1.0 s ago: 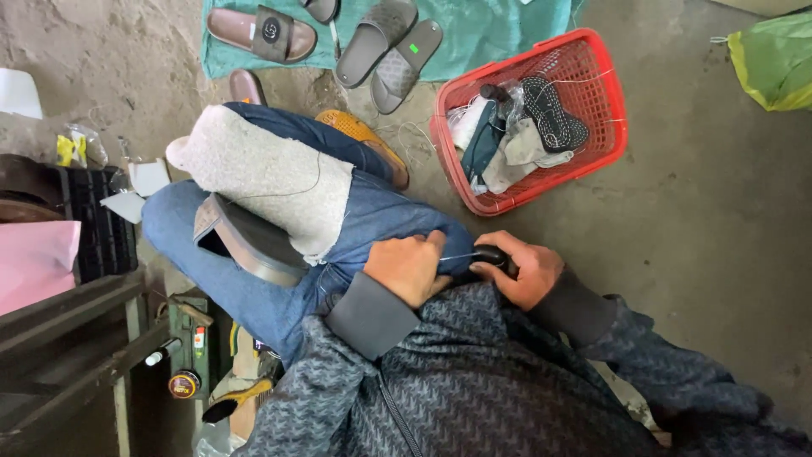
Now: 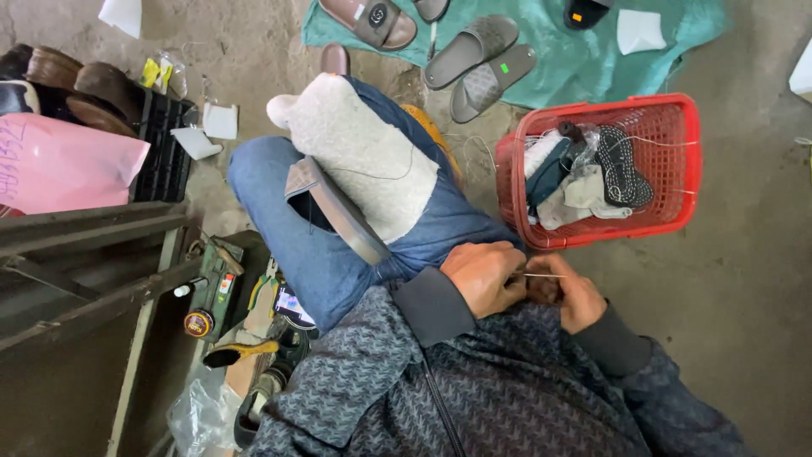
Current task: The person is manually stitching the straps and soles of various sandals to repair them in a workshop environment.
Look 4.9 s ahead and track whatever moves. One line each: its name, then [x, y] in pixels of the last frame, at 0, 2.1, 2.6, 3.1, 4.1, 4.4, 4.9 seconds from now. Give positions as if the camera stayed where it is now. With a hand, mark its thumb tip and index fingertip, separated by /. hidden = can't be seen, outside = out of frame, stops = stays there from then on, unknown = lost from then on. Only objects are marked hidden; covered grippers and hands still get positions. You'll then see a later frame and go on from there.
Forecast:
stitching awl: [530, 279] hidden hidden hidden hidden hidden [285, 236]
left hand: [526, 275]/[519, 268] [311, 303]/[273, 333] [306, 308]/[268, 335] [288, 305]/[263, 336] [300, 301]/[260, 326] [262, 311]/[245, 317] [307, 220]/[298, 204]

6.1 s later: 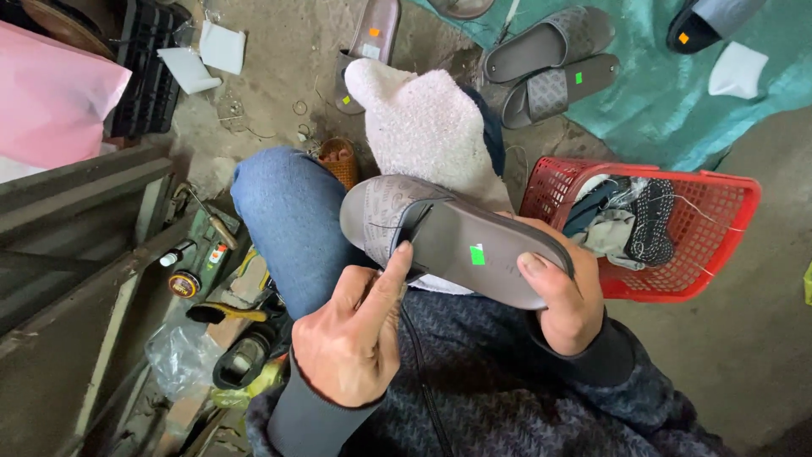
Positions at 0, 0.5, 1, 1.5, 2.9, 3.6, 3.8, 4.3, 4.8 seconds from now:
grey-brown slide sandal with lettered strap: [454, 241] [457, 238] [453, 242] [386, 279] [393, 266] [361, 276] [371, 271] [369, 269] [370, 261]
stitching awl: [381, 286] [390, 277] [378, 268] [317, 278] [338, 243] [306, 260] [309, 257] [308, 257] [317, 241]
left hand: [375, 307]/[399, 250] [386, 306]/[408, 239] [381, 281]/[394, 237] [319, 291]/[333, 262] [351, 252]/[360, 231] [314, 277]/[310, 265] [324, 271]/[317, 252] [327, 256]/[313, 223] [339, 241]/[325, 202]
right hand: [524, 252]/[505, 222] [533, 245]/[505, 217] [495, 291]/[487, 221] [420, 304]/[405, 253] [430, 271]/[414, 233] [510, 200]/[519, 207] [452, 198]/[454, 178] [433, 249]/[408, 250] [412, 220]/[384, 207]

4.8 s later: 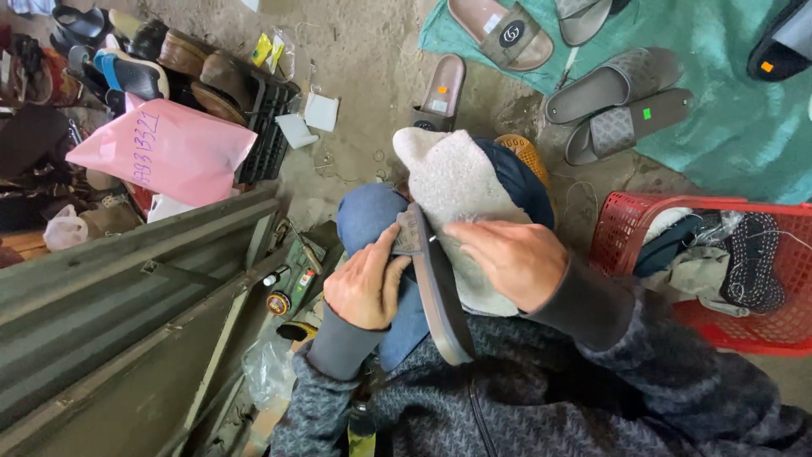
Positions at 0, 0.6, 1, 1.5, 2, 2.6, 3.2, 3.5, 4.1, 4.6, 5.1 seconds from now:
grey-brown slide sandal with lettered strap: [431, 282] [411, 296] [436, 296] [429, 295] [463, 270] [486, 259] [487, 265] [488, 267] [505, 253] [538, 237] [548, 243]
stitching awl: [387, 260] [345, 298] [358, 312] [362, 327] [408, 307] [441, 276] [440, 298] [442, 299] [457, 282] [401, 313] [294, 302]
left hand: [405, 261]/[395, 228] [379, 292]/[339, 299] [377, 310]/[356, 311] [389, 308]/[391, 293] [423, 290]/[424, 317] [439, 255]/[442, 253] [461, 278]/[463, 271] [463, 279]/[467, 269] [467, 271]/[476, 260] [415, 295]/[424, 288] [301, 299]/[289, 284]
right hand: [467, 244]/[443, 233] [447, 258]/[429, 252] [467, 288]/[465, 303] [413, 404]/[422, 294] [462, 348]/[507, 315] [512, 311]/[532, 316] [639, 181]/[657, 217] [750, 222]/[714, 277] [540, 295]/[563, 288] [617, 246]/[594, 241] [621, 234]/[594, 238]

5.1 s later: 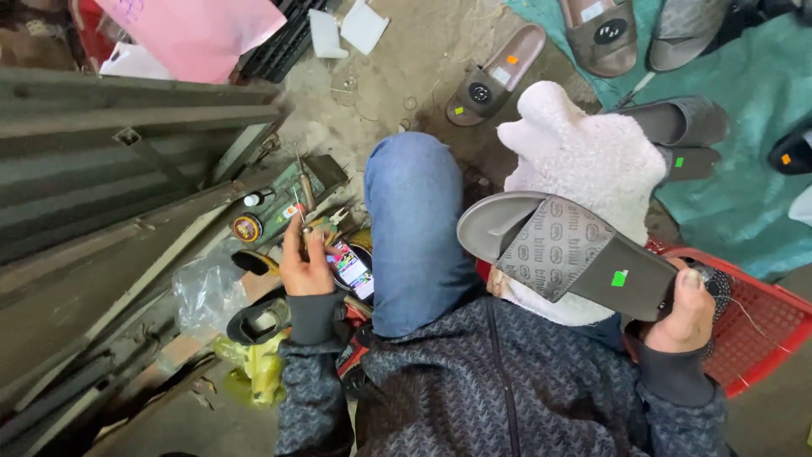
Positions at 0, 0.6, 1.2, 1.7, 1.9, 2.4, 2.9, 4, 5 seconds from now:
grey-brown slide sandal with lettered strap: [568, 254] [589, 263] [589, 277] [544, 273] [571, 277] [606, 263] stops
stitching awl: [304, 235] [311, 254] [446, 298] [428, 231] [451, 230] [453, 144] [531, 85] [695, 157] [709, 175]
slim white stick tool: [638, 86] [638, 86] [638, 86] [638, 86] [638, 86] [638, 87] [655, 61] [721, 120] [698, 129]
left hand: [316, 234]/[301, 213] [322, 264]/[307, 243] [447, 288]/[442, 270] [449, 245]/[443, 230] [471, 247]/[469, 234] [462, 150]/[466, 151] [535, 96]/[533, 78] [731, 170]/[718, 141] [754, 190]/[741, 141]
right hand: [693, 274]/[646, 268] [743, 312]/[717, 310] [703, 321]/[693, 297] [646, 239]/[638, 239] [643, 174]/[645, 182] [620, 93]/[632, 102] [646, 86]/[639, 91] [755, 165]/[721, 156] [735, 161]/[709, 161]

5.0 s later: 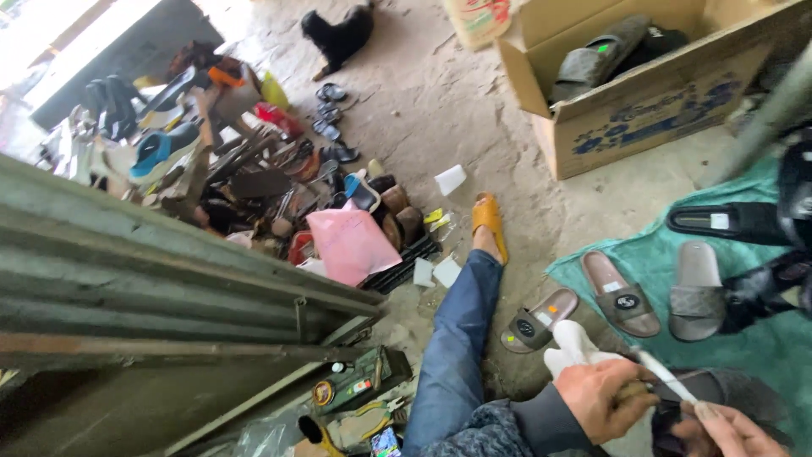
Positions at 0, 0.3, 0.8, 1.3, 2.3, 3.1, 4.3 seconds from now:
grey-brown slide sandal with lettered strap: outside outside outside [606, 453] outside outside outside
stitching awl: [628, 391] [619, 378] [598, 365] [519, 371] outside outside outside
slim white stick tool: [666, 377] [709, 342] [672, 364] stops
left hand: [649, 402]/[651, 374] [639, 386]/[631, 360] [617, 372]/[615, 356] [525, 380]/[523, 381] outside/[556, 456] outside outside
right hand: [699, 407]/[684, 406] [729, 416]/[744, 391] unknown

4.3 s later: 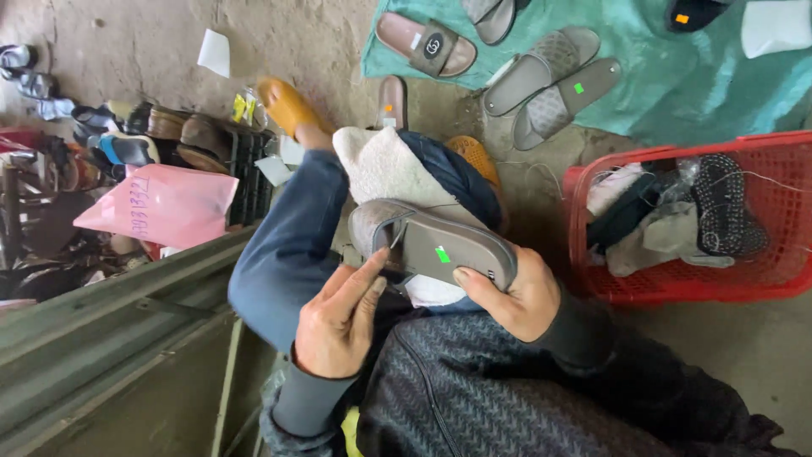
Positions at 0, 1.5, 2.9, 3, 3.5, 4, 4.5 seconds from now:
grey-brown slide sandal with lettered strap: [431, 248] [345, 238] [324, 261] [332, 262] [332, 266] [315, 272] [372, 265]
stitching awl: [378, 267] [315, 258] [306, 263] [314, 260] [315, 258] [291, 293] [313, 287]
left hand: [379, 287]/[381, 249] [320, 271]/[332, 246] [310, 264]/[316, 258] [312, 264]/[321, 258] [324, 257]/[322, 265] [317, 283]/[286, 309] [323, 275]/[313, 308]
right hand: [461, 276]/[447, 249] [371, 256]/[353, 232] [350, 259]/[342, 268] [354, 230]/[338, 232] [364, 241]/[354, 234] [348, 242]/[331, 237] [444, 182]/[442, 201]

